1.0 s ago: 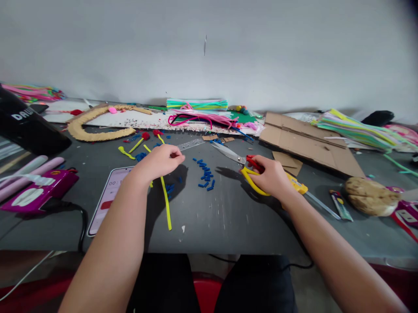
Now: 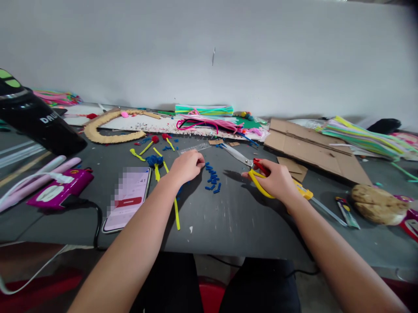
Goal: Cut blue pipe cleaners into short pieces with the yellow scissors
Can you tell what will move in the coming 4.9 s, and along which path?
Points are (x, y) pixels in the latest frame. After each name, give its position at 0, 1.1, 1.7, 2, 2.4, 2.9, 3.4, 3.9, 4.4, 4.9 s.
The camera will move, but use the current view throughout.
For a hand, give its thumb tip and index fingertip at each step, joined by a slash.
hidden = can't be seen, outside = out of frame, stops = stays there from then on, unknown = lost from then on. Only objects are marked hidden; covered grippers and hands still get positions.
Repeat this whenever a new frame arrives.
scissors with yellow and red handles: (250, 163) (259, 155) (265, 153) (278, 151) (258, 165) (249, 169) stops
short blue pipe cleaner piece: hidden (240, 171) (244, 166) (238, 160) (211, 154) (214, 154) stops
left hand: (203, 164)/(202, 166) (239, 172)/(236, 173) (244, 168)/(241, 172) (236, 162)/(232, 167) (209, 154)/(207, 158) (210, 154)/(209, 158) stops
right hand: (245, 174)/(256, 174) (244, 171)/(247, 168) (246, 167)/(252, 164) (259, 160)/(265, 162) (252, 177)/(271, 176) (246, 182)/(263, 179) stops

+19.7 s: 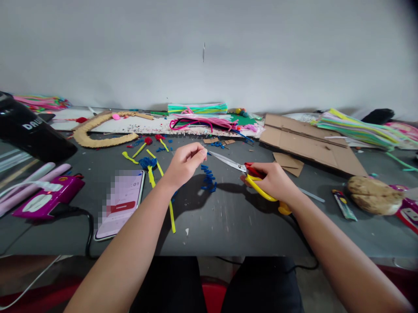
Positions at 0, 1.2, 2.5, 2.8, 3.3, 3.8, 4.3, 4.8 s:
scissors with yellow and red handles: (242, 169) (286, 142) outside outside outside (283, 130) (256, 138) (256, 147)
yellow hot glue gun: (282, 205) (282, 205) (298, 170) (289, 163) (287, 161) (290, 159) (295, 155) (295, 155)
left hand: (208, 151)/(204, 162) (189, 172)/(179, 179) (302, 187)/(287, 186) (295, 175)/(286, 180) (296, 171)/(289, 178) (260, 156)/(261, 148) (201, 137)/(195, 138) (178, 143)/(180, 142)
right hand: (243, 178)/(255, 182) (275, 144)/(278, 156) (401, 129)/(383, 155) outside outside/(404, 154) (283, 128)/(273, 156) (247, 141)/(256, 157) (245, 157)/(261, 162)

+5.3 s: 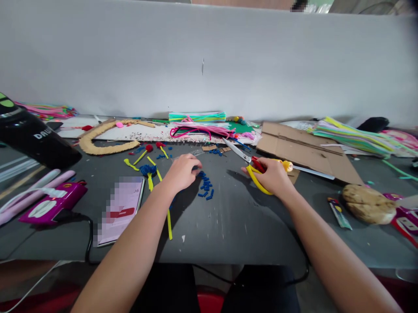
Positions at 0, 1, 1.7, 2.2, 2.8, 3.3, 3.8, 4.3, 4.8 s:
scissors with yellow and red handles: (250, 161) (245, 166) (235, 172) stops
short blue pipe cleaner piece: (195, 168) (204, 154) stops
left hand: (198, 170)/(202, 170) (202, 155)/(204, 154) (203, 149)/(201, 153) stops
right hand: (243, 171)/(257, 173) (241, 176)/(257, 176) (229, 182)/(247, 183) stops

